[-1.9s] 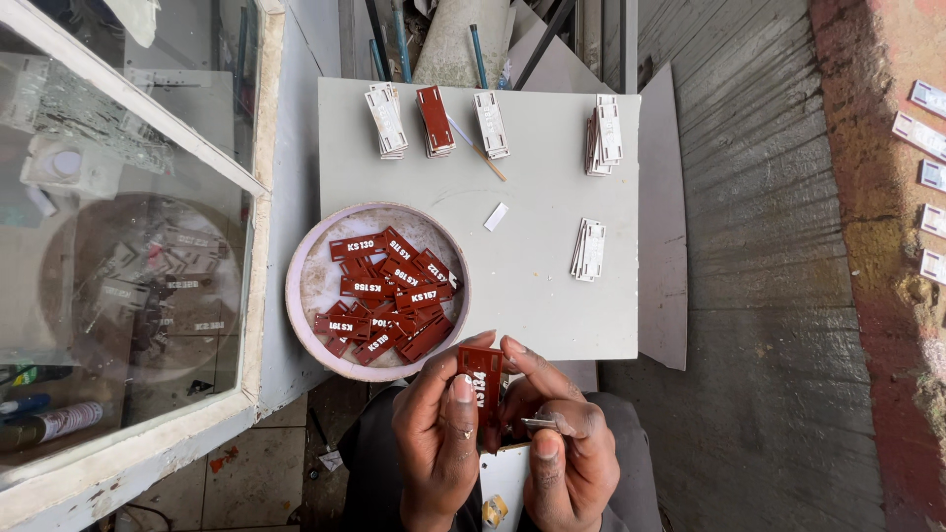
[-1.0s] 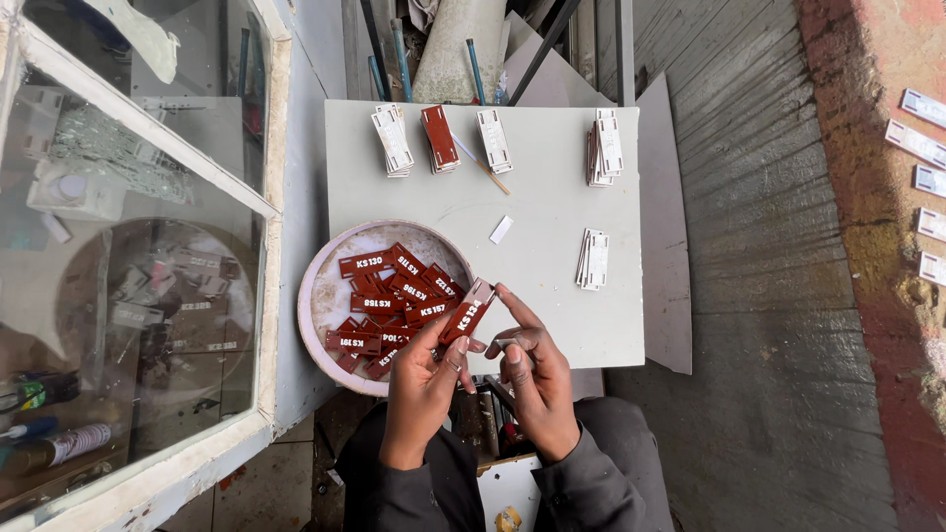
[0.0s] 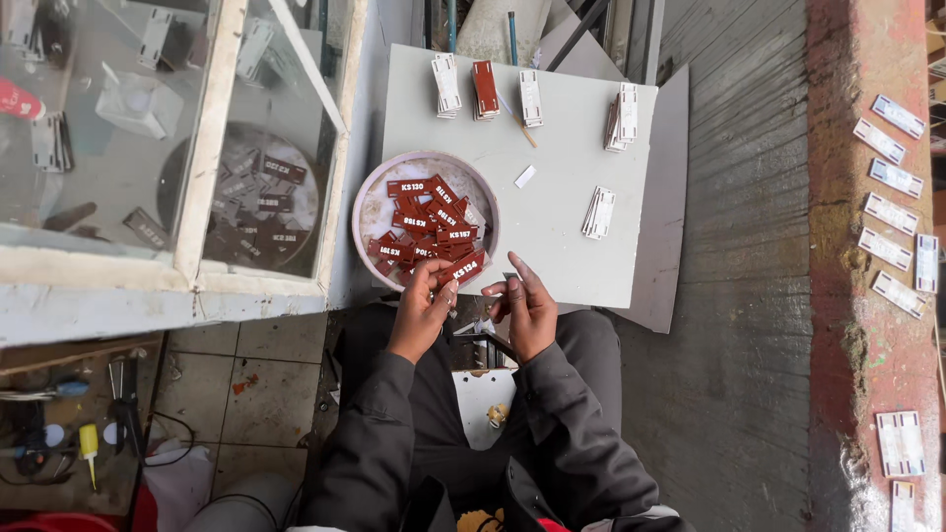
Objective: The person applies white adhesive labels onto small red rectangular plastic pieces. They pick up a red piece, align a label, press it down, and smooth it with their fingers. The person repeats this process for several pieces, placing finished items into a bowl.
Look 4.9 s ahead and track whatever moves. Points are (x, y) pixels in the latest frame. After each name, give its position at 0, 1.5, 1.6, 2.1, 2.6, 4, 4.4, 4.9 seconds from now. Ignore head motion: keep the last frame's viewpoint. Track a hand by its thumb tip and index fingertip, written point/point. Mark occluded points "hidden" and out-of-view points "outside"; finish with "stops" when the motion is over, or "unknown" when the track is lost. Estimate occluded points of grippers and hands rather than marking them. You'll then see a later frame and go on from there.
red plastic tag marked KS 134: (461, 270) (400, 191) stops
plastic tag marked KS 100: (602, 213) (602, 213) (602, 213) (602, 213) (567, 200) (453, 321) (467, 350) (479, 399)
small metal razor blade: (511, 278) hidden hidden hidden hidden (503, 340) (501, 372) (516, 411)
left hand: (451, 283)/(450, 265) (427, 277)/(430, 260) (431, 278)/(432, 260) (438, 283)/(438, 267) (444, 289)/(446, 273) (442, 314)/(453, 320) (470, 355)/(463, 349) (479, 396)/(467, 371)
right hand: (513, 280)/(508, 258) (558, 213)/(570, 203) (572, 210)/(599, 201) (577, 216)/(594, 213) (559, 220)/(577, 221) (508, 346)/(504, 320) (504, 379)/(502, 370) (517, 418)/(522, 415)

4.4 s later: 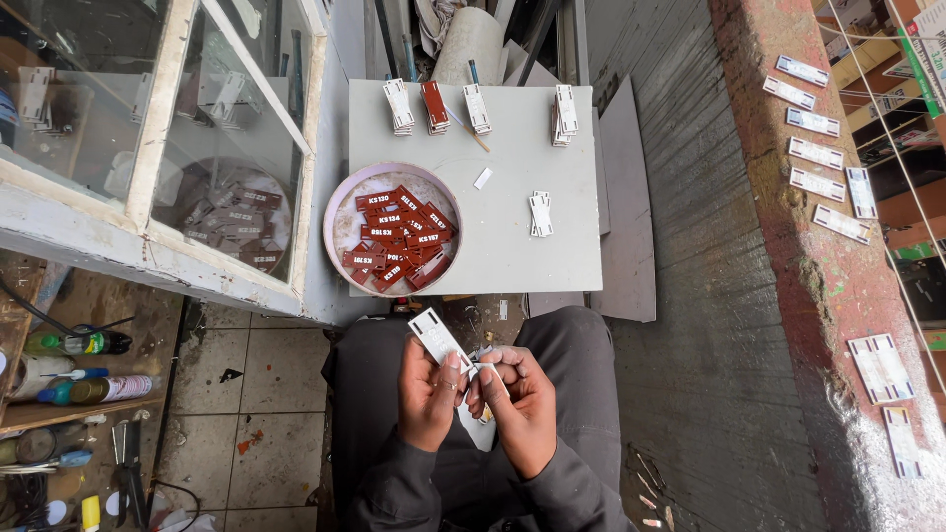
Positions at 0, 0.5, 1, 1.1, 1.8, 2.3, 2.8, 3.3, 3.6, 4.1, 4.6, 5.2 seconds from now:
plastic tag marked KS 100: (440, 341) (439, 367) (442, 360) (441, 349) (457, 358) (456, 360) (457, 358) stops
small metal razor blade: (482, 366) (491, 395) (491, 386) (490, 371) (504, 383) hidden hidden hidden hidden hidden hidden hidden
left hand: (454, 356)/(449, 353) (458, 386)/(447, 366) (459, 378)/(447, 361) (457, 370)/(448, 355) (473, 377)/(462, 359) (475, 381)/(461, 364) (475, 379)/(461, 362) (476, 376)/(460, 353) stops
right hand: (485, 372)/(483, 365) (492, 400)/(497, 399) (492, 388)/(495, 386) (493, 379)/(493, 380) (507, 387)/(510, 383) (510, 390)/(512, 384) (508, 387)/(511, 380) (503, 382)/(506, 379) (512, 381)/(515, 376) (503, 381)/(506, 378) (504, 376)/(505, 372) (503, 377)/(514, 380)

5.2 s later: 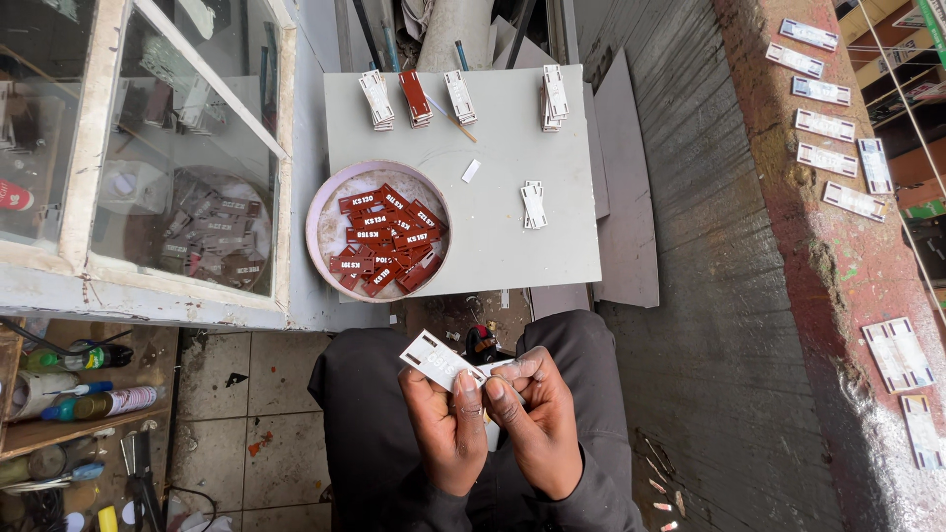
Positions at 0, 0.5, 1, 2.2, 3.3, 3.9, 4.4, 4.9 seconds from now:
plastic tag marked KS 100: (442, 365) (453, 366) (454, 362) (471, 381) (473, 378) stops
small metal razor blade: hidden hidden hidden (516, 367) (532, 373) (530, 383) (526, 369) (527, 379)
left hand: (464, 381)/(449, 364) (464, 390)/(489, 354) (475, 375)/(482, 347) (501, 392)/(489, 355) (498, 383)/(483, 346) stops
right hand: (494, 388)/(506, 389) (505, 372)/(505, 375) (503, 360)/(502, 361) (509, 372)/(512, 375) (502, 376)/(506, 367) (497, 380)/(505, 381) (492, 372)/(500, 355) (495, 374)/(497, 370)

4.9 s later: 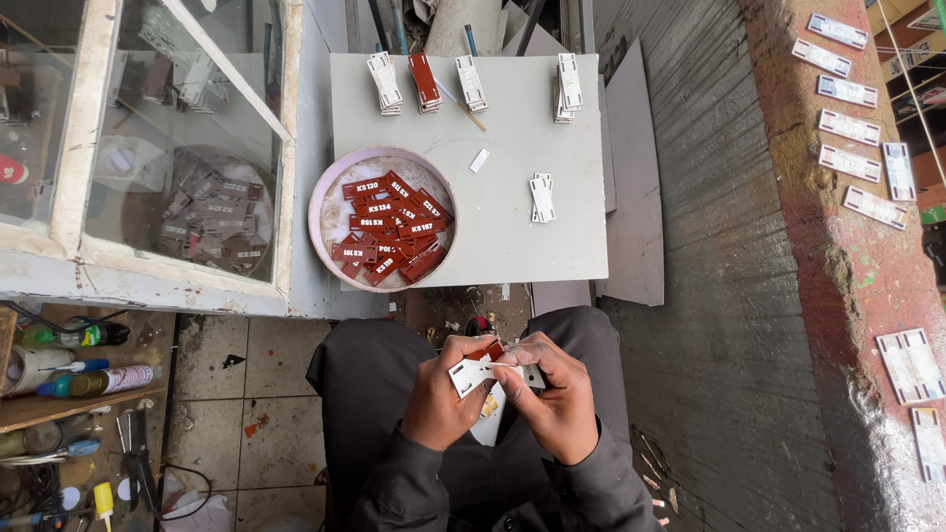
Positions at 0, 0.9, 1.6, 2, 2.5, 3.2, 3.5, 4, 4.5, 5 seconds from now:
plastic tag marked KS 100: (476, 368) (477, 365) (452, 368) (448, 368) (456, 361) (462, 363) stops
small metal razor blade: (532, 377) (534, 388) hidden hidden (471, 379) (472, 375) (473, 374) (474, 371) (481, 368) (520, 342)
white masking film: (482, 372) (485, 378) (531, 346) hidden hidden hidden hidden hidden hidden hidden
left hand: (498, 377)/(490, 340) (496, 372)/(495, 341) (480, 383)/(475, 353) (478, 382)/(473, 352) (470, 363)/(464, 333) (480, 366)/(473, 334) (481, 366)/(474, 335) (485, 363)/(478, 335) (485, 365)/(475, 335) (489, 378)/(488, 346)
right hand: (500, 370)/(502, 366) (499, 384)/(501, 381) (555, 362)/(545, 342) (558, 365)/(547, 339) (477, 384)/(482, 403) (476, 379)/(482, 400) (477, 379)/(485, 400) (479, 377)/(487, 398) (485, 380)/(492, 394) (525, 359)/(521, 337)

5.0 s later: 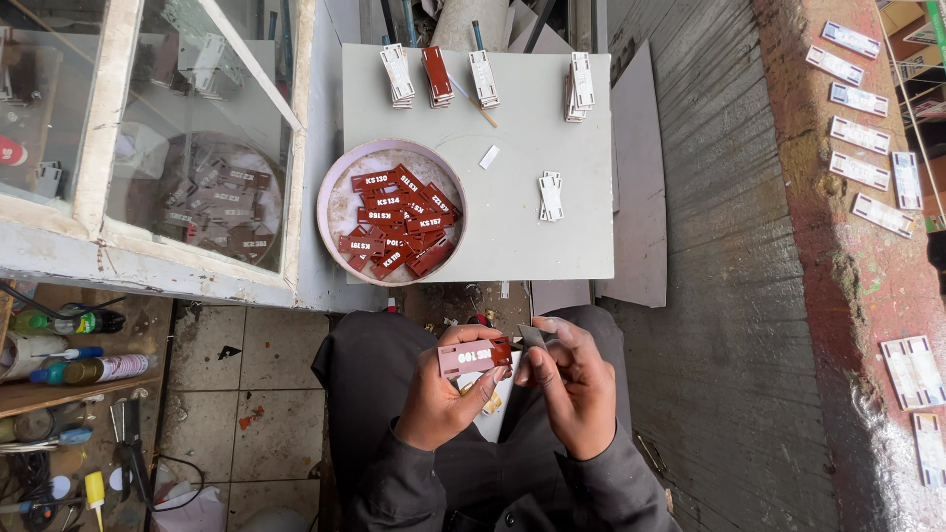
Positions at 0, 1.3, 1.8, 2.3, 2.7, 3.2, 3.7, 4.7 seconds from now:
small metal razor blade: (532, 337) (527, 327) (524, 348) (521, 362) (522, 363) (523, 359) (518, 350) (527, 360)
right hand: (538, 355)/(533, 332) (505, 354)/(507, 343) (534, 356)/(535, 358) (522, 361)/(520, 373) (519, 363)/(519, 375) (522, 360)/(522, 373) (519, 359)/(522, 359) (516, 365)/(519, 357)

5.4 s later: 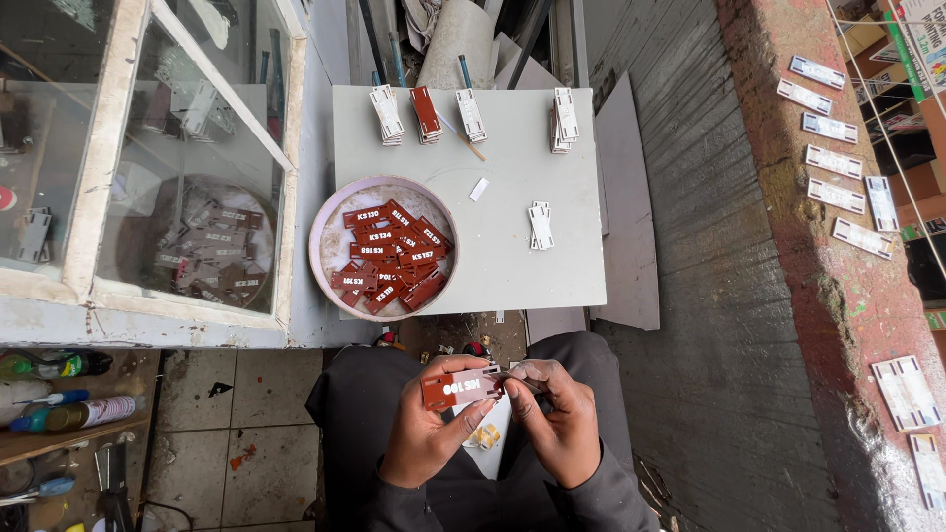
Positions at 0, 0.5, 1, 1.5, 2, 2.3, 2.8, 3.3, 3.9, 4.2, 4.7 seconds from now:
plastic tag marked KS 100: (461, 387) (451, 341) (461, 347) (471, 356) (473, 355) (475, 352) (473, 352) (477, 353) (481, 351) stops
small metal razor blade: (517, 380) (517, 365) (498, 363) (498, 376) (499, 374) (496, 369) (499, 371) (498, 370) (506, 370) stops
left hand: (489, 403)/(485, 366) (451, 358)/(452, 314) (456, 366)/(452, 311) (461, 376)/(463, 322) (461, 376)/(469, 327) (463, 375)/(468, 324) (462, 373)/(467, 322) (465, 373)/(471, 322) (472, 372)/(475, 321) stops
right hand: (511, 387)/(512, 380) (508, 364)/(508, 361) (503, 370)/(505, 365) (492, 377)/(498, 372) (490, 374)/(499, 376) (488, 373)/(497, 374) (492, 373)/(499, 379) (490, 373)/(498, 376) (498, 373)/(505, 377) stops

